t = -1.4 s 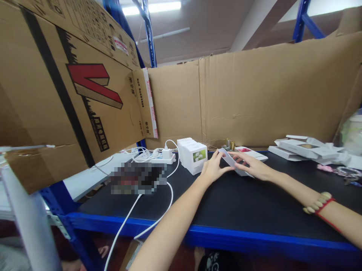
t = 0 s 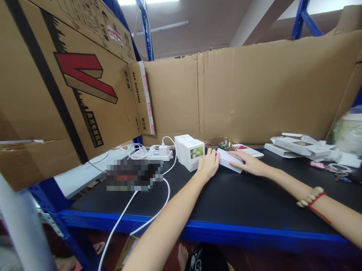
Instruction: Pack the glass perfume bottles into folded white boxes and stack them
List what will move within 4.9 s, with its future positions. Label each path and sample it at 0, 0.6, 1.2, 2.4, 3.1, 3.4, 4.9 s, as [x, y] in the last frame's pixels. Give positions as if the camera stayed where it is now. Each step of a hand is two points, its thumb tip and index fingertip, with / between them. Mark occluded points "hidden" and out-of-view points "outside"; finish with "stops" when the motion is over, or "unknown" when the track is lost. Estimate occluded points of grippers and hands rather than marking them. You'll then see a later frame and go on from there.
left hand: [219, 154]/[218, 156] [234, 176]/[231, 157] [228, 150]/[226, 152] [212, 145]/[219, 145] [210, 146]/[221, 152] [212, 145]/[225, 150] [222, 150]/[217, 140]
right hand: [229, 163]/[224, 155] [227, 174]/[220, 163] [238, 148]/[230, 142] [236, 149]/[240, 150] [230, 154]/[235, 152] [230, 156]/[227, 146] [235, 149]/[233, 149]

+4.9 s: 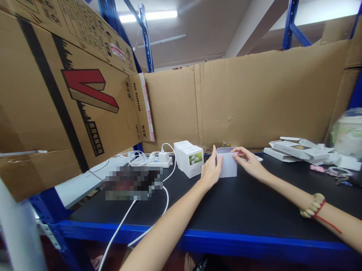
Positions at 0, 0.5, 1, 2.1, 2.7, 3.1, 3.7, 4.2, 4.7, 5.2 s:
plain white cardboard box insert: [227, 163] [221, 158] [225, 153] [216, 166] stops
white perfume box with pink flower picture: [257, 158] [257, 158] [246, 154] [220, 141] [218, 146] [218, 146] [221, 147] [221, 147] [221, 152] [213, 152]
left hand: [220, 156]/[215, 146] [217, 159]/[212, 143] [224, 164]/[231, 157] [215, 147]/[220, 154] [217, 152]/[220, 156] [217, 154]/[221, 157] [228, 156]/[228, 158] [228, 156]/[228, 159] [222, 149]/[223, 152] [215, 150]/[210, 148]
right hand: [232, 154]/[231, 154] [239, 154]/[243, 147] [244, 158]/[248, 151] [231, 158]/[238, 138] [232, 153]/[228, 145] [232, 153]/[229, 146] [239, 149]/[233, 147] [233, 156]/[227, 152] [232, 157]/[229, 153] [231, 167]/[224, 160]

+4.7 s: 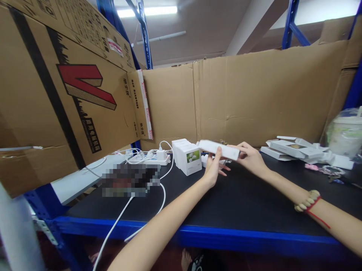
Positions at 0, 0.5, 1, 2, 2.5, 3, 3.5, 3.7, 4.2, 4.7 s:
plain white cardboard box insert: [207, 160] [207, 160] [207, 160] [207, 160] [207, 160] [221, 167] [227, 164] [230, 174] [228, 171] [228, 171]
white perfume box with pink flower picture: [218, 150] [211, 149] [208, 141] [207, 141] [202, 139] [212, 154] [206, 150] [206, 156] [211, 152] [203, 153]
left hand: [219, 148]/[221, 150] [213, 148]/[208, 146] [210, 143]/[203, 137] [204, 140]/[202, 135] [199, 138]/[199, 133] [210, 147]/[207, 141] [204, 144]/[201, 140] [208, 149]/[205, 146] [211, 154]/[211, 146] [211, 152]/[216, 145]
right hand: [230, 155]/[226, 151] [228, 165]/[222, 158] [221, 176]/[215, 169] [231, 167]/[219, 165] [231, 168]/[225, 171] [230, 164]/[223, 163] [238, 158]/[233, 160] [233, 155]/[233, 165] [224, 176]/[221, 159] [225, 174]/[221, 165]

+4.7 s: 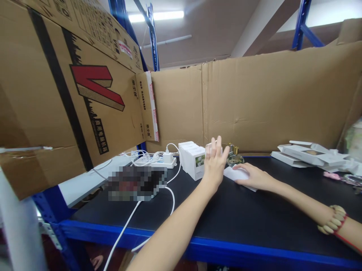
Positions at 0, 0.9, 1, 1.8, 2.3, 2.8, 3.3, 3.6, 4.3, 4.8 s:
plain white cardboard box insert: [238, 176] [245, 180] [246, 180] [254, 182] [259, 182] stops
left hand: [221, 156]/[227, 148] [236, 174]/[231, 175] [236, 174]/[231, 176] [237, 176]/[236, 178] [247, 183]/[244, 180] [247, 184]/[244, 185] [252, 187]/[244, 186] [249, 184]/[244, 186] [233, 161]/[232, 163] [240, 175]/[243, 171]
right hand: [236, 180]/[231, 170] [235, 179]/[233, 169] [235, 179]/[233, 169] [244, 168]/[241, 172] [248, 165]/[246, 171] [241, 163]/[242, 170] [239, 165]/[240, 167] [235, 172]/[237, 161] [239, 178]/[241, 161] [242, 168]/[240, 170]

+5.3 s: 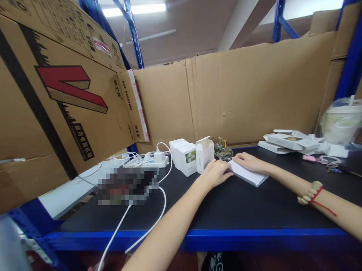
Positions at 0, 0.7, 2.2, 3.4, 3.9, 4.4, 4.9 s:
plain white cardboard box insert: [248, 172] [247, 174] [245, 176] [237, 150] [243, 145] stops
white perfume box with pink flower picture: [205, 155] [205, 155] [205, 155] [205, 155] [207, 156] [212, 156] [216, 152]
left hand: [232, 175]/[230, 174] [232, 173]/[231, 168] [234, 174]/[232, 169] [209, 150]/[202, 147] [212, 153]/[207, 143] [216, 154]/[212, 151] [220, 154]/[217, 149]
right hand: [232, 158]/[232, 165] [227, 160]/[230, 167] [225, 163]/[223, 162] [229, 147]/[234, 138] [246, 131]/[227, 137] [248, 130]/[229, 136] [250, 129]/[231, 135]

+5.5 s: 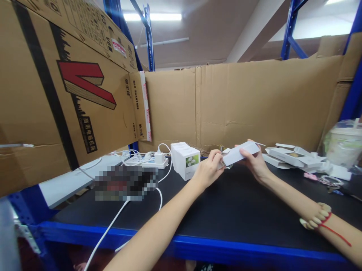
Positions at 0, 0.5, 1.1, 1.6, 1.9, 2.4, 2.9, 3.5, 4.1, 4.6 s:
plain white cardboard box insert: [240, 153] [241, 151] [236, 154] [236, 156] [230, 155] [222, 153] [222, 152] [222, 153] [219, 152] hidden
white perfume box with pink flower picture: [216, 163] [218, 164] [214, 166] [215, 166] [218, 166] [223, 170] [221, 169] [222, 169] [220, 167] [220, 167]
left hand: [221, 167]/[222, 161] [223, 168]/[224, 158] [227, 167]/[227, 154] [223, 168]/[227, 153] [225, 168]/[227, 151] [222, 159]/[216, 152] [217, 157]/[218, 155] [213, 154]/[216, 152] [209, 157]/[212, 149] [212, 154]/[213, 155]
right hand: [239, 148]/[245, 142] [234, 153]/[247, 137] [234, 152]/[240, 139] [231, 154]/[236, 141] [225, 161]/[226, 144] [226, 161]/[223, 154] [226, 161]/[223, 157] [227, 161]/[223, 158] [224, 164]/[228, 159] [225, 162]/[228, 157]

